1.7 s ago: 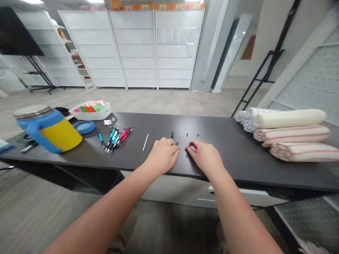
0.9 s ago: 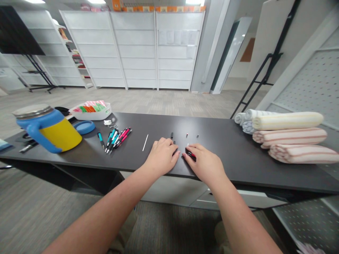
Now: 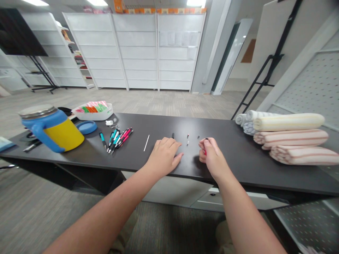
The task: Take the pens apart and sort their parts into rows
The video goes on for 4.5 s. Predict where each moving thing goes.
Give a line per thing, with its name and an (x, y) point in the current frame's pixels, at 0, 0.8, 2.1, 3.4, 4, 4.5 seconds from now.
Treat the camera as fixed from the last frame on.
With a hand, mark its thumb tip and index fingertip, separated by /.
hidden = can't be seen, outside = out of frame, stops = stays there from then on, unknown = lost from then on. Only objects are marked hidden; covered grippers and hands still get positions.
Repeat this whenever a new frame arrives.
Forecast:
pink pen barrel with black end: hidden (183, 156) (140, 137) (142, 137) (176, 149) (225, 143)
left hand: (182, 155)/(182, 147) (189, 170)/(187, 143) (144, 141)/(141, 137) (139, 139)/(141, 137) (168, 152)/(173, 148) (151, 142)/(150, 144)

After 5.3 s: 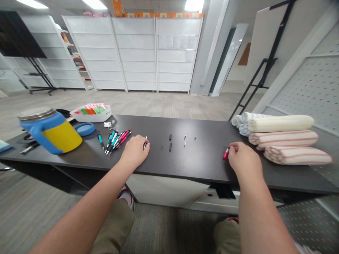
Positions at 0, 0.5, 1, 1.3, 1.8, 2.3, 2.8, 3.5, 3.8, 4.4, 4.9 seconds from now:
pink pen barrel with black end: (226, 153) (215, 145) (215, 144) (215, 143) (215, 144) (216, 146) (217, 148) stops
pink pen with black grip: hidden hidden hidden hidden (125, 134) (156, 139) (176, 150) (173, 149) stops
left hand: (148, 144)/(148, 145) (149, 144)/(148, 145) (149, 144)/(149, 144) (131, 139)/(128, 138) (123, 140)/(120, 139) (148, 143)/(148, 140) (163, 153)/(163, 149) (162, 150)/(161, 150) stops
right hand: (231, 149)/(229, 148) (217, 147)/(218, 148) (217, 147)/(218, 147) (218, 145)/(219, 145) (218, 145)/(218, 146) (201, 146)/(199, 147) (189, 150)/(192, 163) (187, 151)/(184, 156) (186, 151)/(184, 156) (185, 153)/(185, 152) (186, 150)/(184, 154)

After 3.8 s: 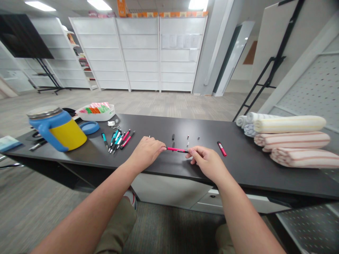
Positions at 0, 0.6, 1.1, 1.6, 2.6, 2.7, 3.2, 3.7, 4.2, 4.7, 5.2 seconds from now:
small pen push button: hidden hidden hidden (189, 151) (199, 152) (199, 152) (194, 145) (190, 138) stops
right hand: (189, 151)/(187, 155) (188, 153)/(188, 152) (190, 150)/(188, 154) (189, 153)/(190, 153) (198, 153)/(200, 148) (199, 155)/(200, 151) (194, 156)/(194, 150) (192, 149)/(190, 141) (191, 147)/(190, 140) (183, 152)/(182, 155) (190, 148)/(192, 159)

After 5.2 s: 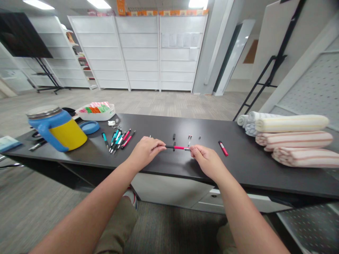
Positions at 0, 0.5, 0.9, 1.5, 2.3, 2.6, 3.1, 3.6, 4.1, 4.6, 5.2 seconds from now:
pink pen with black grip: (178, 147) (178, 148) (176, 148) (178, 147) (178, 145) (178, 144) (179, 144) (179, 144) (170, 147) (155, 135) (157, 136)
small metal pen tip cone: hidden hidden hidden (164, 146) (161, 143) hidden hidden hidden (175, 159) (175, 158) (203, 147)
left hand: (165, 148)/(164, 148) (163, 147)/(162, 155) (162, 144)/(159, 153) (164, 146)/(164, 146) (162, 143)/(160, 141) (161, 145)/(164, 144) (164, 146)/(167, 146) (178, 159)/(178, 158) (175, 154)/(175, 145) (156, 133)/(159, 134) (158, 133)/(160, 135)
right hand: (191, 147)/(193, 159) (191, 149)/(190, 157) (190, 149)/(189, 158) (191, 148)/(190, 157) (192, 147)/(190, 155) (193, 146)/(191, 155) (193, 146)/(191, 155) (193, 146)/(191, 154) (186, 149)/(183, 157) (175, 160)/(175, 158) (203, 149)/(204, 148)

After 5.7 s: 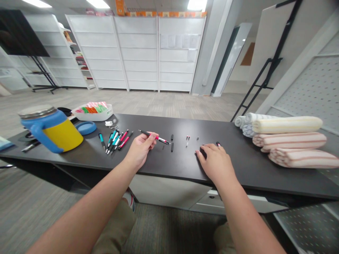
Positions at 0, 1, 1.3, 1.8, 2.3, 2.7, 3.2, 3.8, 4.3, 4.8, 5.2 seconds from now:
pink pen with black grip: (154, 137) (154, 138) (155, 138) (173, 152) (177, 156) (178, 157) (178, 156) stops
left hand: (155, 135)/(157, 136) (157, 135)/(159, 139) (160, 137)/(161, 141) (172, 156)/(171, 154) (175, 159)/(175, 158) (173, 160)/(174, 157) (176, 159)/(172, 157) (176, 156)/(175, 153) (175, 156)/(175, 154) (176, 156)/(173, 155) (175, 157)/(175, 156)
right hand: (198, 152)/(200, 150) (199, 147)/(200, 143) (195, 151)/(193, 153) (185, 159)/(182, 152) (180, 159)/(179, 160) (180, 159)/(179, 160) (181, 158)/(177, 159) (184, 155)/(181, 154) stops

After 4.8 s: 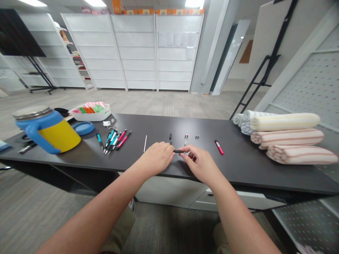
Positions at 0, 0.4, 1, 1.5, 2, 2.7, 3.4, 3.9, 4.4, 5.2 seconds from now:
pink pen with black grip: (176, 151) (177, 152) (177, 153) (177, 153) (176, 153) (178, 153) (177, 153) (173, 152) (171, 150) (176, 158)
left hand: (174, 155)/(171, 154) (173, 156)/(174, 155) (172, 156)/(171, 155) (175, 157)/(170, 155) (176, 157)/(167, 156) (175, 157)/(172, 158) (178, 157)/(169, 157) (180, 156)/(167, 155) (175, 152)/(169, 150) (180, 162)/(178, 149)
right hand: (182, 155)/(179, 152) (182, 156)/(178, 152) (181, 157)/(178, 153) (181, 156)/(178, 154) (182, 155)/(178, 154) (182, 156)/(180, 153) (182, 155)/(180, 154) (187, 151)/(186, 151) (189, 149)/(188, 148) (181, 155)/(184, 158)

